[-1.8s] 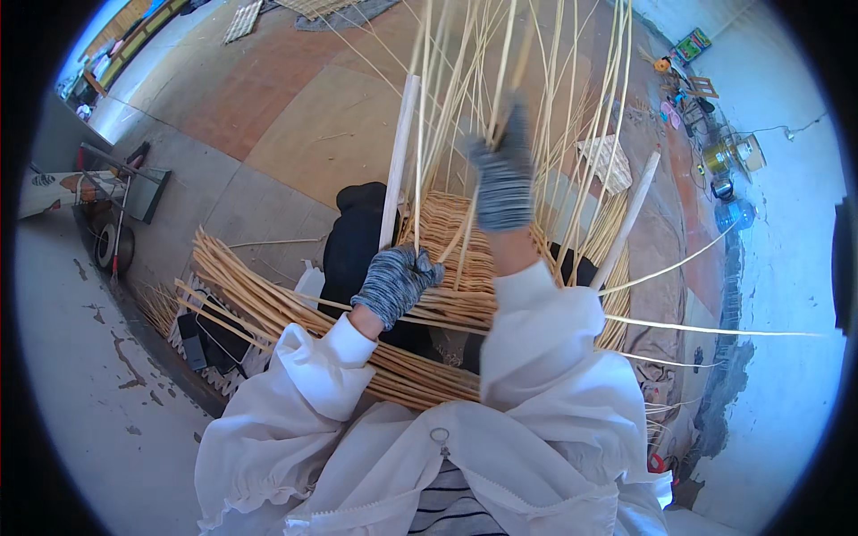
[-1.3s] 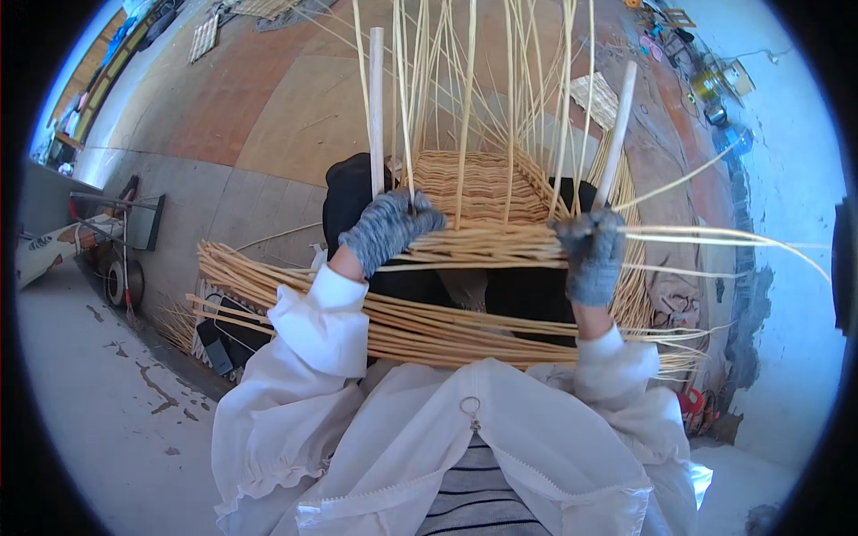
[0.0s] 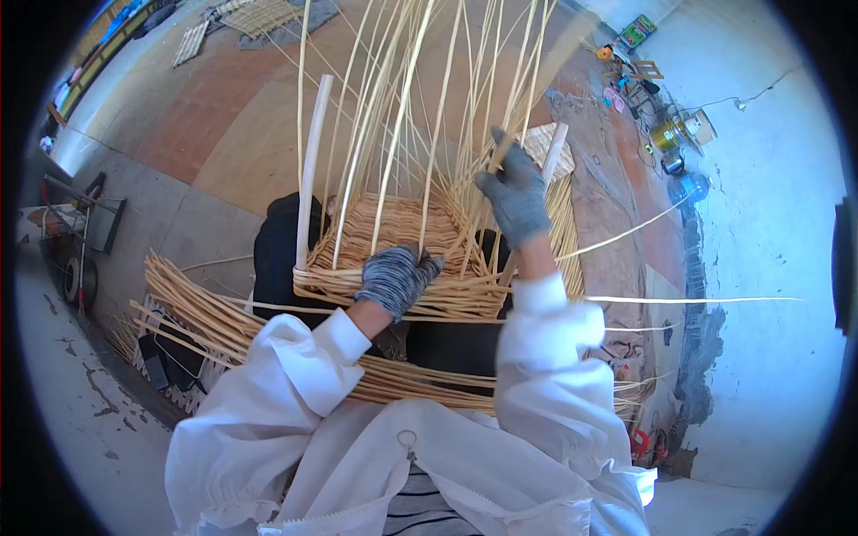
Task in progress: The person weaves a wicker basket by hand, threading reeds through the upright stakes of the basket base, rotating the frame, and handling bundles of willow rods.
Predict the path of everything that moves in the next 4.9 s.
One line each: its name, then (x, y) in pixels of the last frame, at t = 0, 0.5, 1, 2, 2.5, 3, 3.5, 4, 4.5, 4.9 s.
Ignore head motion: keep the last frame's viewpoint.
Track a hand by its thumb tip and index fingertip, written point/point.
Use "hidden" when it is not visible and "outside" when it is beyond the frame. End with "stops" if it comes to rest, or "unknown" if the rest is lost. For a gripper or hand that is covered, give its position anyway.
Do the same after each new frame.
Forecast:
wicker basket with upright stakes: (402, 255) (403, 256) (409, 267) (422, 280) (414, 273) (389, 278) (409, 282) (417, 276) (411, 269) (420, 293)
long willow weaving rod: (509, 141) (607, 301) (599, 317) stops
left hand: (440, 265)/(420, 265) (441, 259)/(421, 250) (458, 302)/(437, 250) (365, 326)/(372, 279) (376, 320)/(374, 275) (295, 242)/(299, 234) (331, 242)/(340, 252) (323, 249)/(337, 263) (305, 245)/(329, 260) (396, 324)/(388, 277)
right hand: (482, 185)/(496, 149) (583, 282)/(571, 278) (564, 292)/(550, 301) (492, 321)/(481, 285) (371, 188)/(379, 179) (411, 346)/(427, 287) (365, 260)/(377, 230) (364, 181)/(355, 181) (434, 329)/(444, 287) (496, 257)/(512, 227)

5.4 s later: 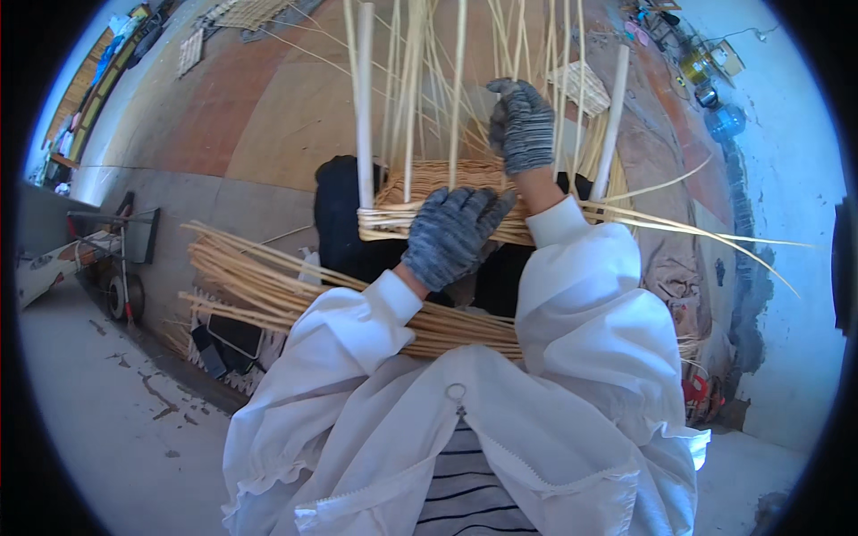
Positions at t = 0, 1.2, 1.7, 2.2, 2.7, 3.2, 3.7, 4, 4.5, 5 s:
wicker basket with upright stakes: (463, 194) (477, 215) (477, 215) (477, 215) (477, 215) (477, 215) (428, 195) (433, 200) (448, 202) (459, 203)
long willow weaving rod: hidden (328, 296) (325, 308) (295, 297) (360, 256) (384, 232) (398, 280) (393, 292) (468, 235) (527, 235)
left hand: (494, 245)/(510, 198) (287, 280)/(291, 255) (289, 282)/(302, 263) (334, 291)/(343, 276) (391, 190)/(389, 182) (425, 195)/(427, 200) (388, 168)/(404, 179) (371, 162)/(403, 193) (362, 166)/(384, 187) (408, 259)/(391, 241)
right hand: (507, 92)/(493, 93) (488, 307)/(476, 294) (497, 327)/(489, 309) (463, 346)/(487, 284) (379, 292)/(435, 269) (388, 305)/(369, 273) (384, 335)/(379, 305) (387, 354)/(369, 329) (465, 242)/(454, 243) (498, 243)/(491, 233)

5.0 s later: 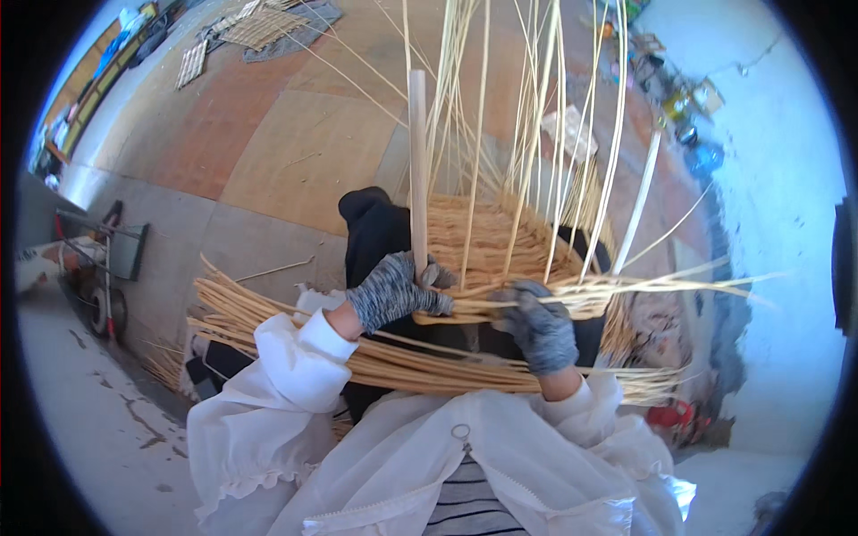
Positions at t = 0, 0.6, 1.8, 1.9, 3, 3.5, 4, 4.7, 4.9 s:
wicker basket with upright stakes: (496, 255) (509, 251) (501, 269) (504, 266) (485, 265) (492, 261) (492, 259) (478, 250) (480, 244)
long willow weaving rod: (590, 295) (636, 296) (636, 296) (636, 296) (651, 318) (636, 270) (637, 269) (538, 147) (548, 128)
left hand: (448, 306)/(430, 288) (439, 279)/(424, 275) (412, 188)/(421, 210) (409, 188)/(420, 210) (437, 240)/(397, 227) (474, 303)/(468, 251) (461, 309)/(477, 267) (481, 266)/(457, 271) (481, 258)/(455, 272)
right hand: (536, 294)/(527, 284) (425, 164)/(444, 112) (401, 303)/(425, 270) (403, 304)/(424, 269) (596, 280)/(580, 272) (584, 249)/(569, 250) (581, 249)/(565, 249) (521, 159)/(502, 141) (512, 154)/(529, 115)

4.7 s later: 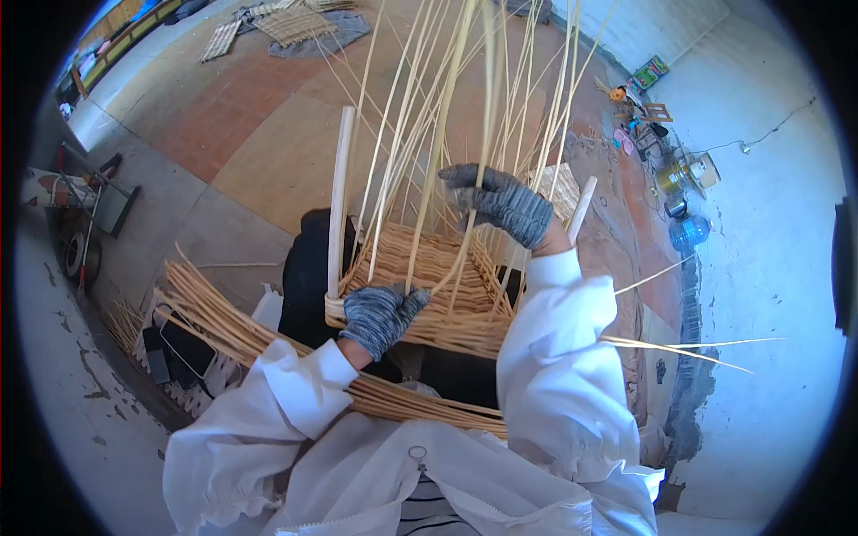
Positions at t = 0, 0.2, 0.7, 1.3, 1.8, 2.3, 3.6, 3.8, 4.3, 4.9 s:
wicker basket with upright stakes: (426, 284) (429, 279) (443, 292) (440, 300) (443, 296) (440, 291) (449, 308) (438, 300) (453, 307) (447, 295)
long willow weaving rod: (477, 194) (502, 183) (605, 325) (594, 279) (601, 247) (629, 268) (615, 420) (631, 381) (486, 235) hidden
left hand: (426, 300)/(405, 300) (427, 292)/(403, 301) (433, 298)/(400, 272) (475, 239)/(460, 222) (512, 314)/(495, 306) (510, 314)/(491, 303) (600, 406)/(601, 386) (598, 395)/(594, 381) (510, 259)/(497, 248) (514, 350)/(516, 342)
right hand: (476, 204)/(465, 185) (476, 199)/(501, 164) (592, 328)/(571, 314) (549, 311)/(546, 303) (586, 254)/(601, 232) (625, 259)/(621, 261) (599, 311)/(602, 291) (535, 292)/(533, 295) (511, 324)/(529, 311) (522, 316)/(532, 308)

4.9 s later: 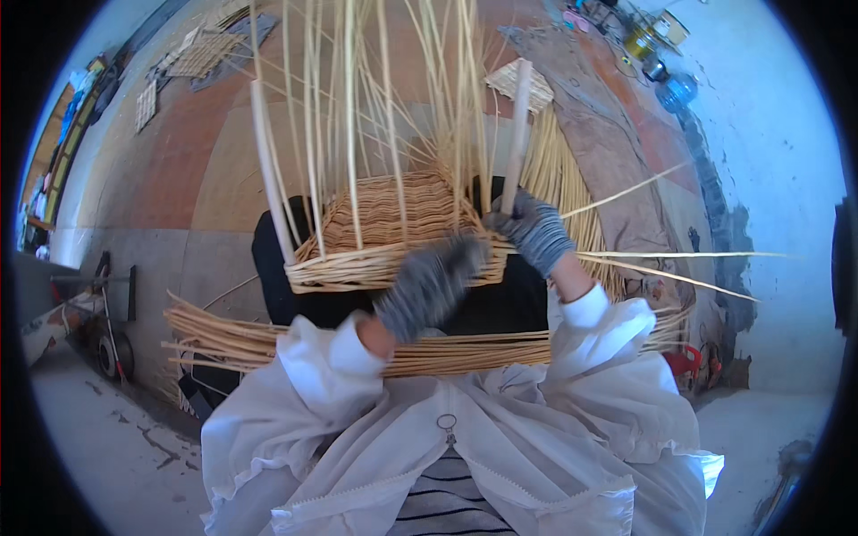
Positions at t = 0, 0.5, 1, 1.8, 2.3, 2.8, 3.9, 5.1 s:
wicker basket with upright stakes: (391, 228) (379, 209) (250, 122) (453, 223) (475, 207) (528, 135) (521, 156) (458, 218)
left hand: (477, 261)/(481, 250) (375, 300)/(389, 299) (258, 162)/(276, 156) (262, 221)/(230, 212) (301, 173)/(300, 173) (197, 120)/(240, 98) (284, 107)/(317, 113) (282, 205)/(269, 199)
right hand: (488, 220)/(500, 208) (431, 219)/(429, 176) unknown

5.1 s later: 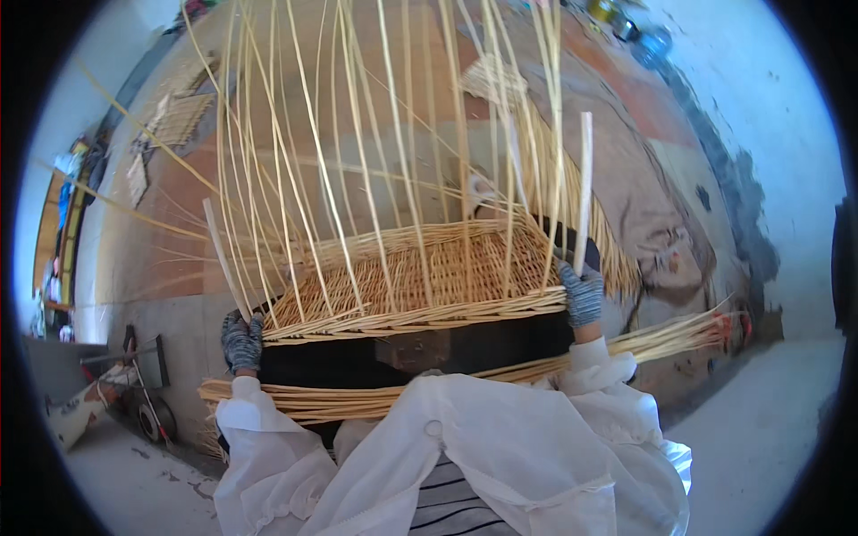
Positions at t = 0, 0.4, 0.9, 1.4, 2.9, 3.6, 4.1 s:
wicker basket with upright stakes: (413, 279) (421, 298) (411, 295) (423, 293) (429, 277) stops
left hand: (250, 312)/(239, 307) (263, 331)/(252, 337) (254, 316)/(245, 317) (273, 325)/(265, 322) (449, 354)/(444, 323) (330, 396)/(321, 385) (335, 412)/(340, 401)
right hand: (559, 261)/(558, 253) (559, 289)/(558, 271) (529, 320)/(547, 283) (537, 311)/(552, 273) (576, 270)/(579, 254) (476, 378)/(459, 360) (471, 364)/(465, 353)

